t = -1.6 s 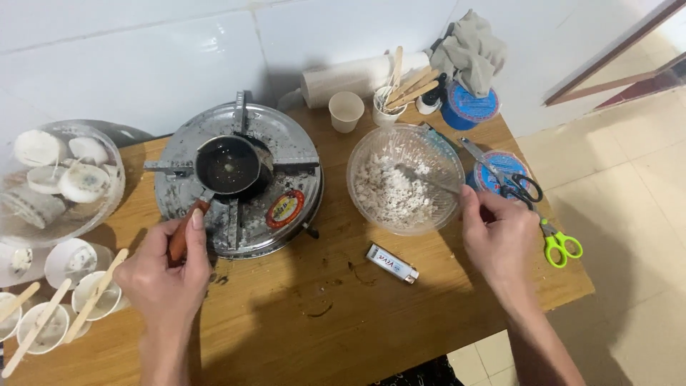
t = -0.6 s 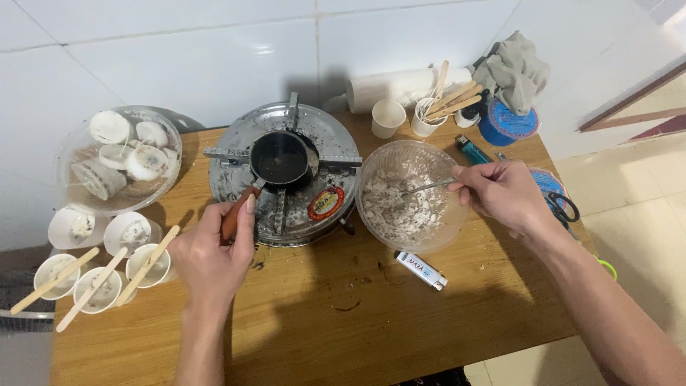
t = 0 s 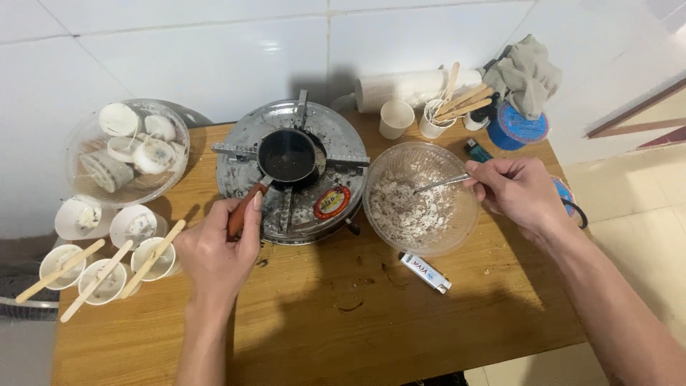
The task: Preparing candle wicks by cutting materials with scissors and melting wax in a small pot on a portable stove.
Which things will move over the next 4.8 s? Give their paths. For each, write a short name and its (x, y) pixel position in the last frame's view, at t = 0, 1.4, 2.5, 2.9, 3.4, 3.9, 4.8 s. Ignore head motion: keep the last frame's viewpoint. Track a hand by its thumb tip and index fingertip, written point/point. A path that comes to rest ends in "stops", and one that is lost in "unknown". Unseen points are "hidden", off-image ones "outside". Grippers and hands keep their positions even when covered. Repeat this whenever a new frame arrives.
metal spoon: (434, 186) (421, 161) (295, 165) (307, 154) (312, 156) (313, 163) (322, 147)
right hand: (466, 164)/(466, 190) (452, 130)/(453, 155) (320, 177)/(324, 174) (323, 156)/(331, 161) (330, 154)/(335, 161) (332, 162)/(337, 168) (341, 146)/(349, 155)

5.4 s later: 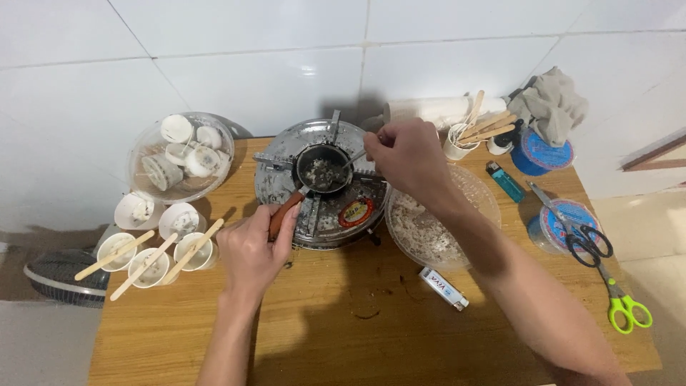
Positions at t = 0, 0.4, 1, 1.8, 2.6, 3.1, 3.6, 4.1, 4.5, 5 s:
metal spoon: (355, 159) (354, 170) (372, 162) (485, 201) (456, 246) (445, 238) (457, 223) (442, 232) stops
clear plastic bowl of wax shavings: (442, 217) (442, 217) (442, 217) (442, 217) (440, 217) (437, 226) (436, 228) (433, 233) stops
right hand: (366, 137)/(369, 160) (367, 174)/(374, 176) (417, 146)/(412, 180) (537, 199)/(525, 235) (488, 259)/(484, 289) (479, 234)/(473, 273) (488, 221)/(483, 253) (475, 232)/(471, 262) (469, 226)/(464, 252) (474, 223)/(471, 244)

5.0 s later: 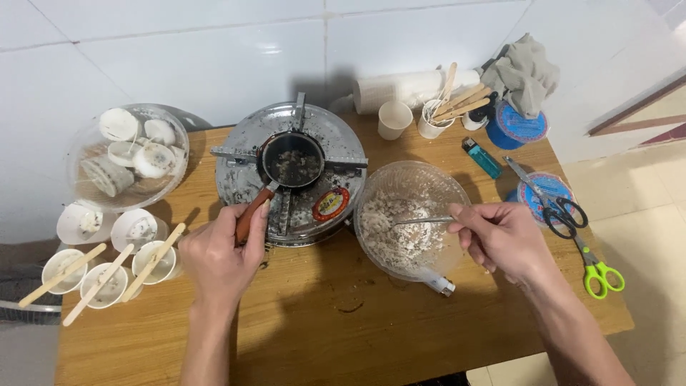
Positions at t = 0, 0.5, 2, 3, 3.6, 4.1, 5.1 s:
small black pot with wooden handle: (292, 161) (292, 162) (284, 164) (282, 154) (281, 149) (282, 147) (282, 159)
metal spoon: (418, 221) (429, 209) (309, 166) hidden hidden hidden (308, 170)
clear plastic bowl of wax shavings: (414, 220) (414, 220) (455, 191) stops
left hand: (262, 207)/(248, 220) (262, 208)/(249, 221) (259, 208)/(246, 224) (248, 196)/(235, 223) (250, 189)/(239, 212) (254, 191)/(246, 216) (256, 205)/(239, 225)
right hand: (454, 208)/(453, 229) (470, 198)/(468, 218) (328, 171)/(335, 169) (450, 252)/(464, 247) (348, 241)/(358, 147) (336, 244)/(369, 214) (324, 164)/(371, 191)

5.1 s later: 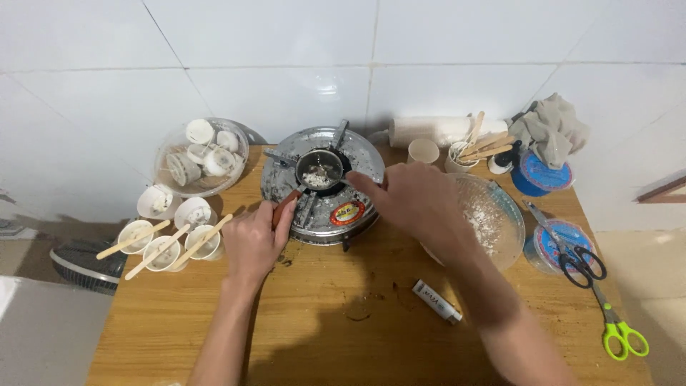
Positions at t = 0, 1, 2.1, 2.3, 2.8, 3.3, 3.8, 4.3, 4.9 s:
metal spoon: (339, 179) (320, 172) (323, 172) (335, 167) (338, 165) (339, 159) (337, 163) (333, 168) (323, 168)
right hand: (352, 175)/(389, 206) (329, 167)/(329, 168) (335, 175)/(335, 176) (347, 167)/(349, 171) (354, 165)/(352, 168) (357, 160)/(358, 162) (354, 162)/(354, 168) (348, 168)/(349, 172) (339, 168)/(337, 172)

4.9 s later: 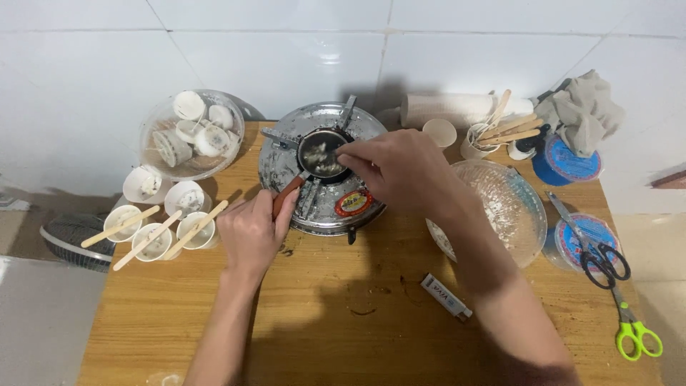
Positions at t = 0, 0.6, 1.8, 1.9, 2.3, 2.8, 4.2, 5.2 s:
metal spoon: (330, 155) (337, 160) (341, 156) (346, 156) (352, 156) (356, 156) (356, 148) (353, 149)
left hand: (294, 194)/(275, 207) (295, 194)/(275, 207) (291, 193)/(269, 208) (291, 192)/(266, 211) (285, 191)/(261, 208) (284, 193)/(265, 199) (291, 193)/(268, 211) (291, 194)/(268, 210)
right hand: (348, 157)/(345, 160) (353, 162)/(351, 164) (352, 155)/(363, 174) (355, 161)/(380, 178) (357, 160)/(378, 172) (365, 155)/(390, 175) (372, 143)/(383, 163) (367, 148)/(371, 160)

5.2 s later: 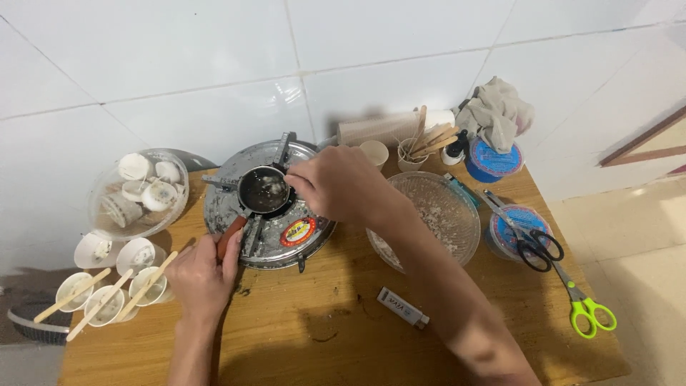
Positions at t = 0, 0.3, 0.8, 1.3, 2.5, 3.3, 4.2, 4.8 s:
metal spoon: (279, 183) (272, 193) (271, 196) (275, 189) (270, 186) (276, 186) (274, 187) (277, 182)
right hand: (291, 180)/(300, 191) (294, 198)/(299, 210) (297, 198)/(304, 210) (296, 191)/(298, 195) (286, 188)/(288, 196) (296, 183)/(296, 186) (295, 187)/(299, 192) (299, 182)/(305, 189)

